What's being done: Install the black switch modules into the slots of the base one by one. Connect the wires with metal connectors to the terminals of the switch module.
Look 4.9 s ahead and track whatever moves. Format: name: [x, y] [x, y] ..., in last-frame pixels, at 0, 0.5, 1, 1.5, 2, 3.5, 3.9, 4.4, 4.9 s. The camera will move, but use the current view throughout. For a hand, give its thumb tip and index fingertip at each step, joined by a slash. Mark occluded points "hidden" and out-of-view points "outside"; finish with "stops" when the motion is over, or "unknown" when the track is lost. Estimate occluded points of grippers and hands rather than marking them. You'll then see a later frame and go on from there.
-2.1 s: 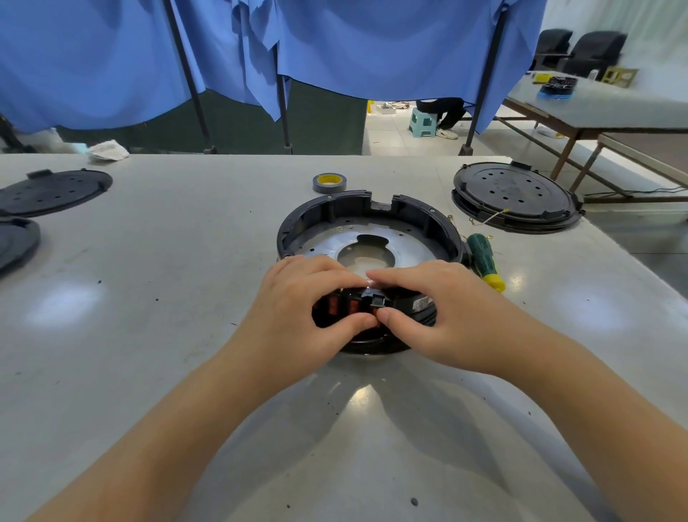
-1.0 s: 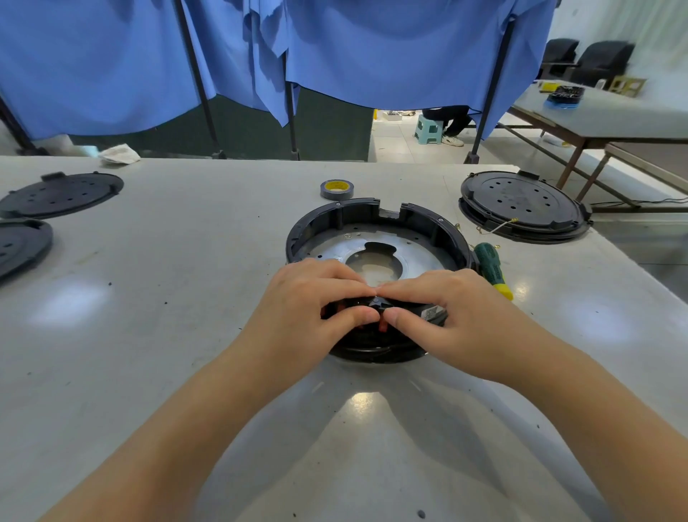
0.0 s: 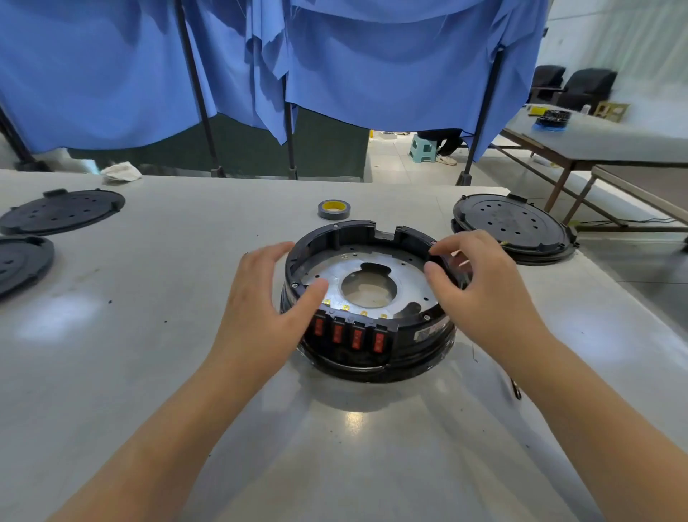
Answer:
round black base with metal plate: [369, 298] [362, 297] [342, 305] [341, 340] stops
black switch module with red button: [380, 340] [354, 336] [283, 330] hidden hidden hidden hidden hidden hidden
small black socket module: hidden hidden hidden [474, 285] hidden [429, 273] [432, 278] [427, 281] [434, 286]
left hand: [326, 281]/[302, 247] [315, 277]/[291, 262] [281, 285]/[288, 239] [294, 297]/[323, 257] [291, 263]/[304, 243] [411, 262]/[405, 274] [432, 275]/[427, 282] [425, 271]/[425, 280] [431, 275]/[426, 277]
right hand: [426, 266]/[429, 256] [439, 281]/[435, 284] [419, 313]/[421, 249] [359, 360]/[418, 373] [439, 246]/[439, 268] [419, 286]/[418, 257] [415, 286]/[417, 250] [441, 289]/[413, 256] [445, 276]/[416, 256]

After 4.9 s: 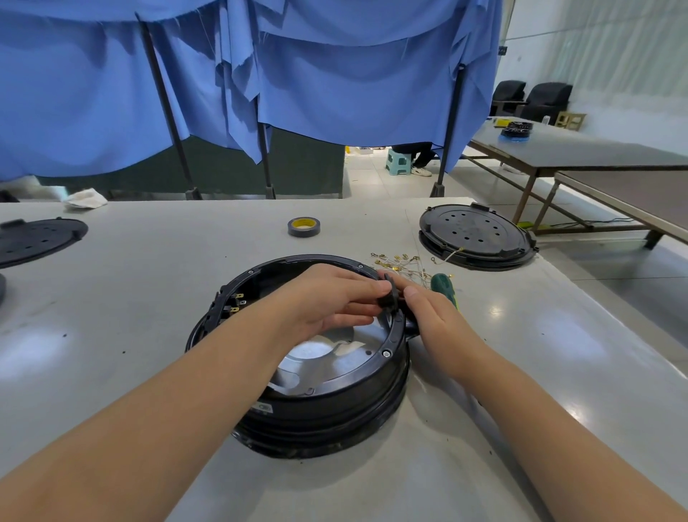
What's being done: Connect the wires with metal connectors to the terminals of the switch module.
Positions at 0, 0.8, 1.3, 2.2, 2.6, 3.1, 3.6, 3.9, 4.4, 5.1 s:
small black socket module: [389, 299] [391, 304] [392, 305] [394, 306] [391, 310] [388, 314] [387, 313] [386, 308] stops
left hand: [391, 288]/[389, 289] [394, 295]/[387, 300] [395, 294]/[389, 301] [395, 295]/[393, 306] [395, 298]/[379, 314] [391, 305]/[379, 317] [388, 302]/[382, 311] [374, 289]/[368, 295] [257, 283]/[262, 269] [236, 292]/[243, 280]
right hand: [405, 288]/[376, 269] [394, 279]/[376, 269] [397, 281]/[378, 272] [393, 282]/[379, 274] [394, 288]/[380, 275] [390, 297]/[381, 275] [392, 299]/[380, 274] [392, 296]/[380, 271] [424, 284]/[414, 279] [408, 279]/[414, 279]

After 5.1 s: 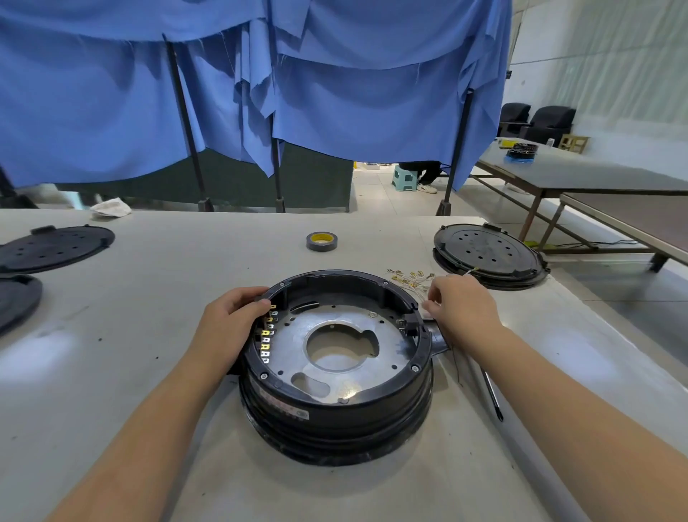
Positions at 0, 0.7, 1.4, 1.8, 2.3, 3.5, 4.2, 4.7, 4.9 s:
white wires with metal connectors: [414, 283] [419, 287] [416, 267] [444, 243] [454, 234] [294, 259] [305, 266] [315, 282] [319, 284]
left hand: [265, 303]/[271, 292] [266, 303]/[272, 291] [266, 303]/[272, 291] [264, 298]/[268, 280] [280, 294]/[295, 280] [274, 262]/[286, 269] [286, 276]/[297, 283] [305, 295]/[314, 296] [315, 301]/[323, 298]
right hand: [425, 296]/[431, 296] [437, 275]/[434, 281] [435, 264]/[432, 271] [464, 245]/[461, 249] [479, 231]/[477, 232] [374, 284]/[357, 259] [386, 278]/[387, 282] [423, 258]/[421, 265] [418, 256]/[414, 259]

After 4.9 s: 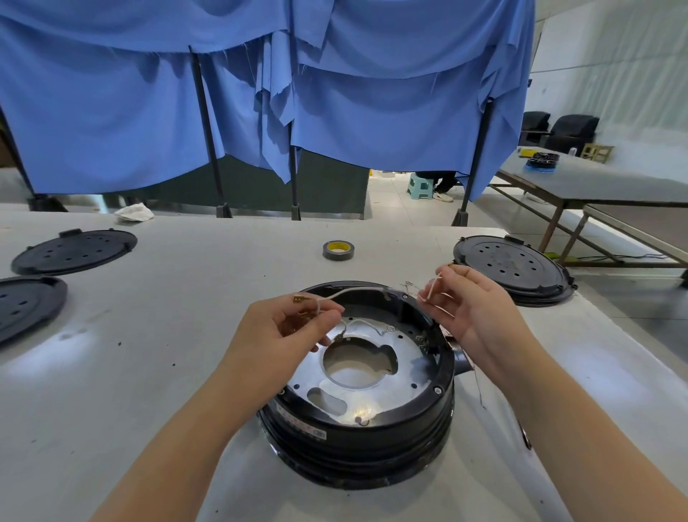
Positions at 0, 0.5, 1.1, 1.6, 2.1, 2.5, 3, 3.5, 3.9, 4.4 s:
white wires with metal connectors: [339, 298] [339, 301] [337, 312] [355, 311] [380, 301] [373, 317] [334, 321] [319, 327] stops
left hand: [334, 314]/[342, 312] [325, 309]/[335, 293] [324, 322]/[339, 297] [330, 333]/[356, 310] [331, 348]/[374, 314] [258, 302]/[278, 291] [250, 324]/[267, 318] [265, 311]/[274, 317] [279, 309]/[284, 304] [279, 309]/[287, 307]
right hand: [440, 271]/[435, 273] [405, 283]/[396, 277] [342, 328]/[335, 337] [353, 324]/[342, 326] [361, 295]/[360, 305] [346, 316]/[357, 327] [315, 335]/[323, 343] [296, 329]/[303, 333] stops

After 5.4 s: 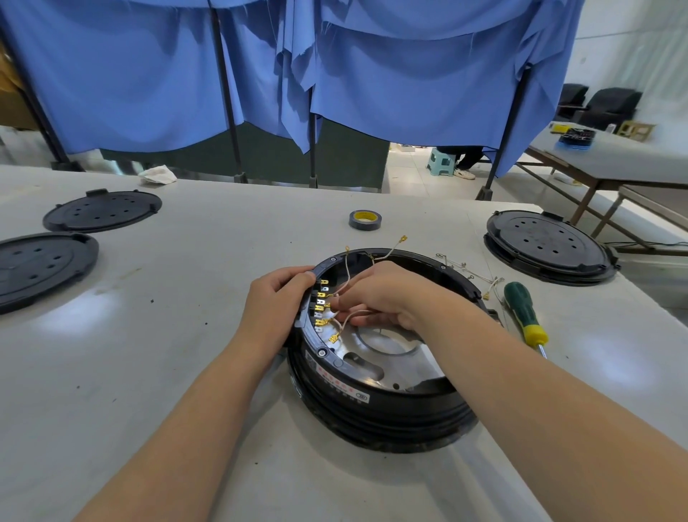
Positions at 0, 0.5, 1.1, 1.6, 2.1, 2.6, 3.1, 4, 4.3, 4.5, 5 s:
left hand: [311, 275]/[325, 272] [311, 275]/[331, 276] [309, 276]/[335, 279] [309, 277]/[334, 280] [309, 277]/[333, 279] [308, 279]/[327, 289] [305, 276]/[324, 287] [307, 274]/[322, 282] [306, 275]/[321, 286] stops

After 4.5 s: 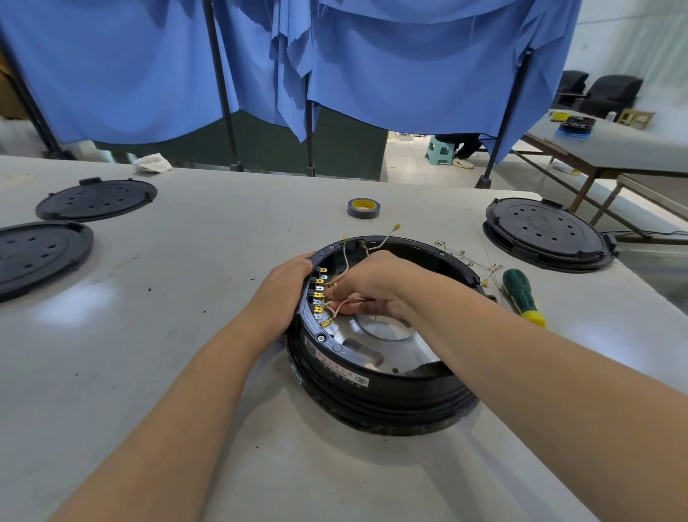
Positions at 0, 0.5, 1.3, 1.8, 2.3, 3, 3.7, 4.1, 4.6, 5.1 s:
left hand: [305, 263]/[317, 277] [306, 263]/[316, 277] [306, 262]/[312, 279] [307, 259]/[314, 277] [307, 262]/[315, 275] [305, 263]/[320, 270] [303, 258]/[317, 256] [292, 302]/[306, 307] [289, 317]/[301, 307] [290, 313]/[303, 303]
right hand: [327, 299]/[330, 289] [328, 299]/[328, 292] [326, 310]/[338, 290] [331, 307]/[338, 282] [336, 305]/[337, 284] [337, 307]/[336, 289] [337, 307]/[336, 291] [332, 312]/[333, 297] stops

